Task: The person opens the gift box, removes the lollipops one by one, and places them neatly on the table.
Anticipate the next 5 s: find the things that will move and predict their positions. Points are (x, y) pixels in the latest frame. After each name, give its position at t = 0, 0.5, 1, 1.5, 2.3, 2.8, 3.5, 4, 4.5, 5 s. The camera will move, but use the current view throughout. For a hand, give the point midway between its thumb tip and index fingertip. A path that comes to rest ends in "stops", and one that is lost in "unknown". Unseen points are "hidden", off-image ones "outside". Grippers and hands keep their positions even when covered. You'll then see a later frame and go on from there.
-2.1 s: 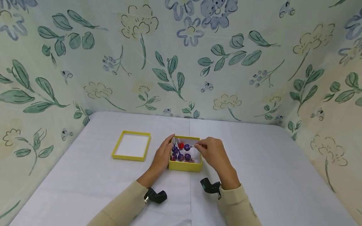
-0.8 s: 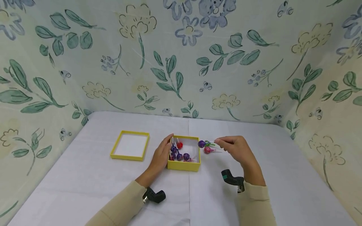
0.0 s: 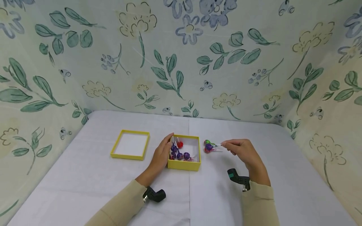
purple lollipop: (209, 148) (209, 151) (208, 153) stops
right hand: (225, 145) (224, 147) (223, 149) (223, 152) (225, 158) (225, 157) (225, 156) (225, 151) (217, 147) (210, 149)

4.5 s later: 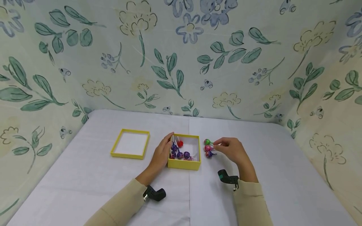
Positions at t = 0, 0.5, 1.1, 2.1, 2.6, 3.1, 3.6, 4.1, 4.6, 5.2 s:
purple lollipop: (187, 154) (187, 154) (187, 154) (182, 150) (181, 149) (180, 151) (184, 151) (190, 146) (196, 143) (209, 145)
right hand: (217, 146) (210, 148) (201, 156) (197, 153) (198, 149) (197, 149) (201, 145) (208, 141) (216, 138) (230, 141)

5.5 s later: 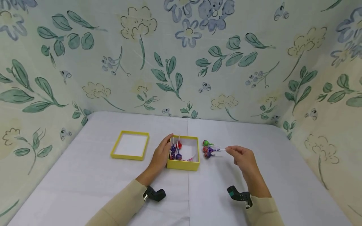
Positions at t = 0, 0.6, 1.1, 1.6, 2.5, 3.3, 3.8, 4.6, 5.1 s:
purple lollipop: (210, 150) (209, 157) (209, 161) stops
right hand: (230, 148) (227, 156) (228, 158) (231, 163) (224, 156) (187, 148) (179, 155) stops

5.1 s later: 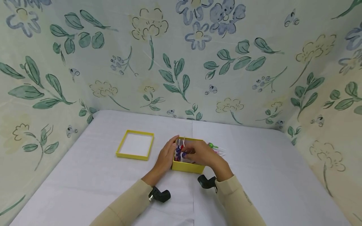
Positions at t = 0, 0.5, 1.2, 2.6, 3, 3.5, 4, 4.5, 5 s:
purple lollipop: (184, 154) (193, 151) (217, 155) (216, 170) stops
right hand: (186, 155) (194, 152) (218, 155) (220, 169) (220, 168) (225, 166) (217, 159) (198, 149) (187, 147)

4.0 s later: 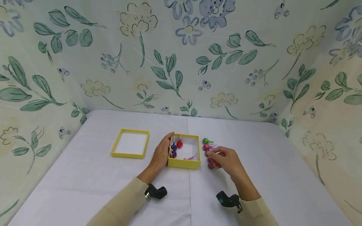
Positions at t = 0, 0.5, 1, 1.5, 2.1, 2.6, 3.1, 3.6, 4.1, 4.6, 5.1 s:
purple lollipop: (174, 148) (174, 148) (174, 148) (174, 148) (174, 148) (173, 147) (173, 149) (177, 144) (193, 136) (215, 134) (223, 138)
right hand: (211, 154) (192, 145) (181, 144) (178, 145) (177, 145) (177, 147) (177, 147) (182, 142) (200, 135) (222, 133) (230, 138)

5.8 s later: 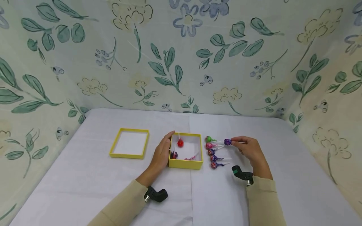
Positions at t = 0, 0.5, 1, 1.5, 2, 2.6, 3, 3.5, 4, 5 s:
right hand: (235, 141) (236, 143) (238, 144) (238, 144) (239, 140) (221, 134) (204, 137) (180, 150) (178, 153) (176, 155)

